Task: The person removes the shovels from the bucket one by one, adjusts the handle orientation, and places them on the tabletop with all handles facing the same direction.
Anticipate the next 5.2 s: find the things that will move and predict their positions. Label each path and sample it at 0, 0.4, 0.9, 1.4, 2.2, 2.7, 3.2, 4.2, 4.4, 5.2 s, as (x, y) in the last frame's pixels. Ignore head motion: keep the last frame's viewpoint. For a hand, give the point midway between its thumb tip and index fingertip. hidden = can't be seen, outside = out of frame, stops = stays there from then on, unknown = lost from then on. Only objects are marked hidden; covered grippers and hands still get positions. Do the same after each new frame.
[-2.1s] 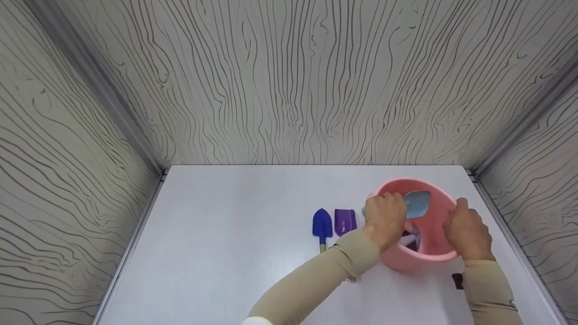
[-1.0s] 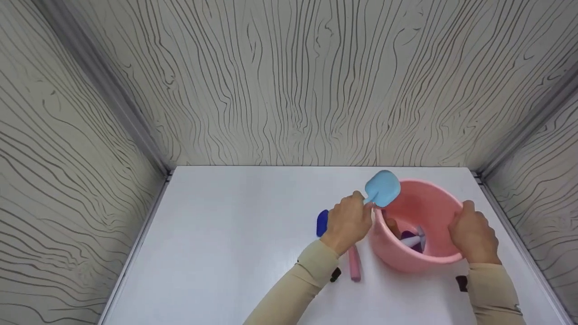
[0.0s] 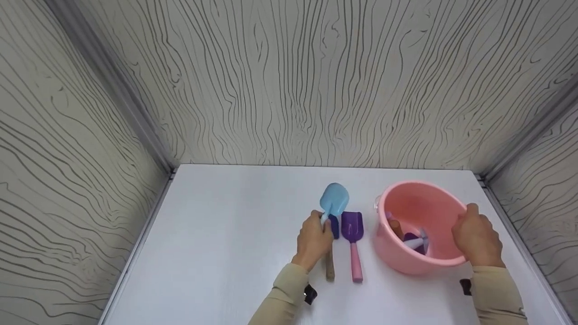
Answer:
light blue rounded shovel: (326, 215) (316, 221) (307, 229) (305, 232) (304, 234) (305, 235) (306, 234) (305, 235) (305, 235) hidden
left hand: (335, 227) (326, 232) (316, 235) (313, 239) (310, 243) (311, 247) (313, 246) (312, 247) (313, 246) (335, 216)

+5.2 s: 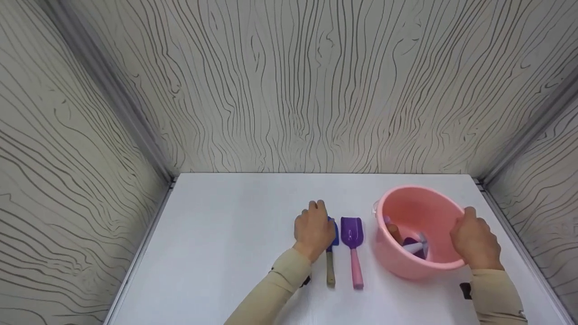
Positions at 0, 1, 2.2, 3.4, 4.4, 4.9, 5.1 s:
light blue pointed shovel: (414, 247) (414, 247) hidden hidden hidden (439, 240) (435, 231)
left hand: (334, 222) (403, 217) (437, 246) (427, 253) (422, 249) (421, 248) (415, 247)

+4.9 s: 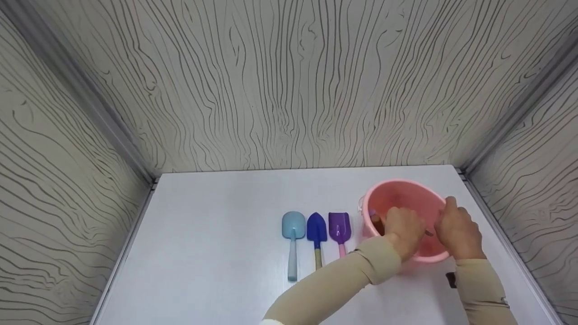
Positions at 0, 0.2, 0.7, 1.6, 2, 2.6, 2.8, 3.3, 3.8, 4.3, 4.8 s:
light blue pointed shovel: (425, 232) (422, 224) (403, 212) (370, 202) (341, 209) (281, 223) (274, 226) (264, 235) (264, 241) stops
left hand: (408, 241) (402, 240) (396, 229) (370, 218) (346, 222) (295, 234) (288, 236) (277, 241) (276, 246) (277, 247) (277, 251)

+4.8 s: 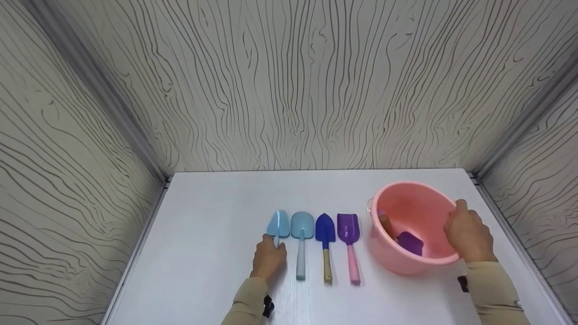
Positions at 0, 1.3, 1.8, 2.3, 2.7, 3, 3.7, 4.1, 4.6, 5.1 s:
left hand: (286, 250) (286, 255) (284, 253) (295, 236) (315, 218) (334, 207) (387, 205) (411, 214) (426, 231) (424, 235)

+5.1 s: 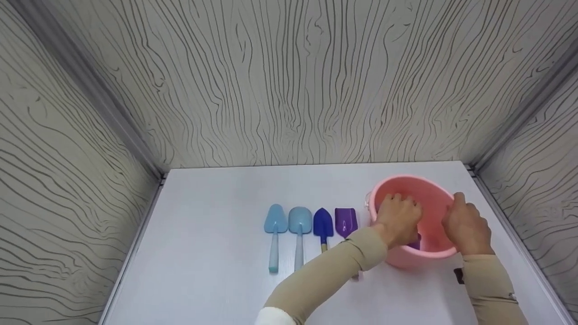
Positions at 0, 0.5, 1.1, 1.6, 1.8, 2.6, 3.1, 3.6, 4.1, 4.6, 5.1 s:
purple shovel with pink handle: (416, 242) (416, 242) (411, 235) (412, 236) (411, 236) (415, 225) (418, 209) (410, 192) (385, 186) (350, 182) (306, 186)
left hand: (422, 229) (410, 232) (402, 234) (400, 238) (398, 237) (399, 224) (399, 216) (394, 209) (375, 200) (350, 194) (313, 196)

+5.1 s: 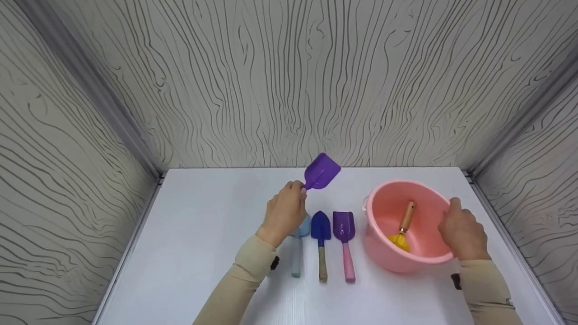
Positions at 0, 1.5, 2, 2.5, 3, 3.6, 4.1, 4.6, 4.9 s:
purple shovel with pink handle: (305, 188) (247, 225) (245, 234) (245, 236) (246, 237) (246, 237) (246, 231) stops
left hand: (311, 199) (256, 235) (252, 241) (251, 244) (252, 244) (253, 246) (257, 239) (282, 221) (310, 213)

